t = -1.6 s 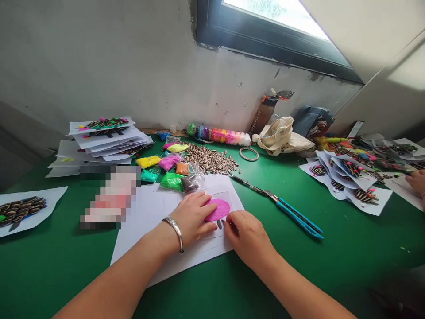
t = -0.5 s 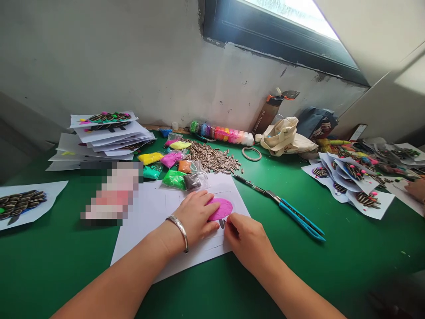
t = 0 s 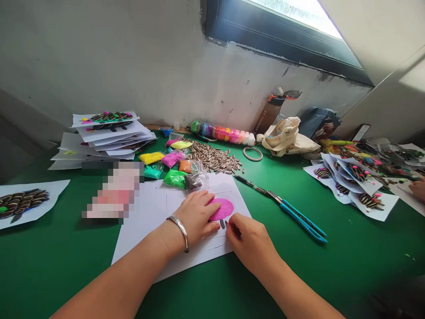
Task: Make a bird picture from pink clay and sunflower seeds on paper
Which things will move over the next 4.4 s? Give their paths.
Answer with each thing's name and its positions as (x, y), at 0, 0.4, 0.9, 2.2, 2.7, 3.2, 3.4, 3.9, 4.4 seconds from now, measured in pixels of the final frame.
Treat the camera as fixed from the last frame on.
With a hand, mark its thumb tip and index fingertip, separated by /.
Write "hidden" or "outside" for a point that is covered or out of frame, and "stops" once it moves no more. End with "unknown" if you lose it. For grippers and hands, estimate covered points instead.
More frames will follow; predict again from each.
striped sunflower seed: (226, 222) (224, 222) (222, 222) (218, 225) (215, 225) (215, 223) hidden hidden hidden
right hand: (230, 225)/(232, 236) (231, 228)/(233, 239) (227, 227)/(229, 240) (223, 227)/(225, 237) (220, 225)/(221, 236) (220, 225)/(221, 236) (221, 228)/(221, 238) stops

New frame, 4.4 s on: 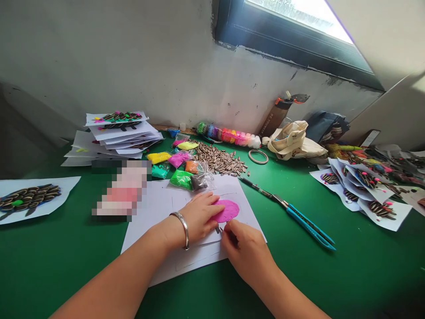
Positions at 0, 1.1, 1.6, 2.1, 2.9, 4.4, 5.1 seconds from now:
striped sunflower seed: hidden hidden (241, 208) (240, 203) (239, 195) stops
left hand: (217, 223)/(224, 213) (217, 220)/(223, 214) (219, 223)/(226, 207) (218, 220)/(224, 208) (219, 213)/(222, 211) (215, 210)/(222, 209) (216, 211)/(222, 209)
right hand: (227, 231)/(228, 242) (227, 231)/(227, 242) (244, 209)/(244, 215) (240, 194)/(238, 199) (228, 221)/(231, 228) (241, 226)/(226, 231) (238, 231)/(222, 229)

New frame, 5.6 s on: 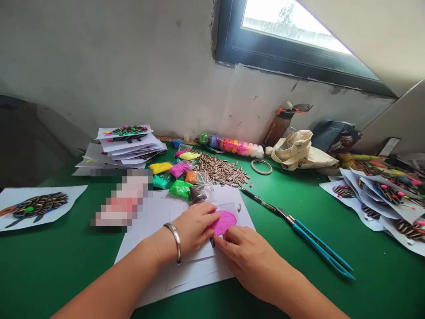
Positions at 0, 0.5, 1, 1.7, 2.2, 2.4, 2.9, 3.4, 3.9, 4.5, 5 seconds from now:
right hand: (228, 254)/(217, 246) (228, 254)/(215, 244) (230, 258)/(216, 249) (220, 265)/(210, 250) (221, 264)/(211, 244) stops

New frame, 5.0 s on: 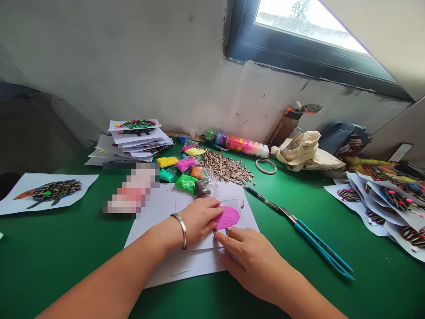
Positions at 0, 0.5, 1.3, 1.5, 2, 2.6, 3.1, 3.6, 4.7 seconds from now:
small paper with pink clay bird: (222, 221) (222, 221) (223, 219) (223, 220) (223, 217) (223, 225) (222, 225) (221, 225) (218, 213)
striped sunflower seed: (242, 204) (242, 204) (245, 204) (244, 203) (244, 202) (246, 201) (236, 189) (236, 191) (232, 195)
left hand: (217, 222)/(224, 217) (218, 221)/(224, 218) (218, 222)/(224, 218) (219, 220)/(224, 218) (214, 211)/(226, 212) (205, 201)/(211, 200) (203, 207)/(205, 209) (204, 203)/(205, 206) (206, 198)/(212, 197)
right hand: (225, 254)/(215, 242) (234, 241)/(225, 231) (243, 205)/(242, 206) (246, 204)/(242, 204) (248, 206)/(245, 209) (252, 202)/(246, 200) (239, 194)/(234, 190) (239, 193)/(235, 192) (235, 199)/(232, 197)

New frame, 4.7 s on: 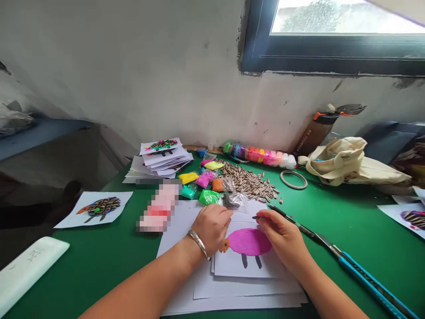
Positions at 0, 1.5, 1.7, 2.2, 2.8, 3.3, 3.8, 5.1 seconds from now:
striped sunflower seed: (256, 217) (230, 235) stops
striped sunflower seed: hidden hidden hidden hidden (259, 198) (247, 216) (231, 240) (232, 239)
left hand: (228, 219)/(234, 217) (223, 247)/(228, 246) (224, 248)/(228, 246) (223, 249)/(227, 246) (220, 244)/(227, 244) (220, 250)/(228, 247) stops
right hand: (259, 221)/(255, 217) (235, 233)/(229, 235) (233, 233)/(229, 236) (231, 236)/(229, 241) (265, 199)/(260, 200) (257, 215)/(251, 215) (234, 240)/(230, 243) (240, 236)/(239, 244)

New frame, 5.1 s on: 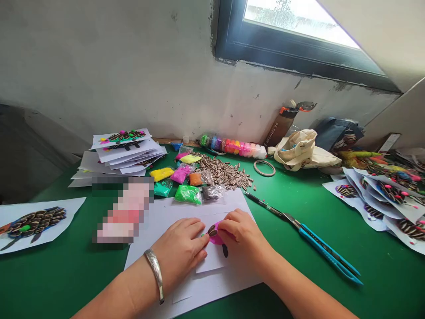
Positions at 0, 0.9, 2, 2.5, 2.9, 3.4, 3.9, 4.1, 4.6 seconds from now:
striped sunflower seed: hidden (245, 185) (216, 236) stops
right hand: (221, 229)/(220, 236) (247, 185)/(246, 191) (225, 236)/(217, 240) (224, 239)/(211, 241) (222, 238)/(212, 237) (222, 240)/(213, 240) (221, 236)/(216, 239) (223, 234)/(224, 243) (221, 236)/(223, 244)

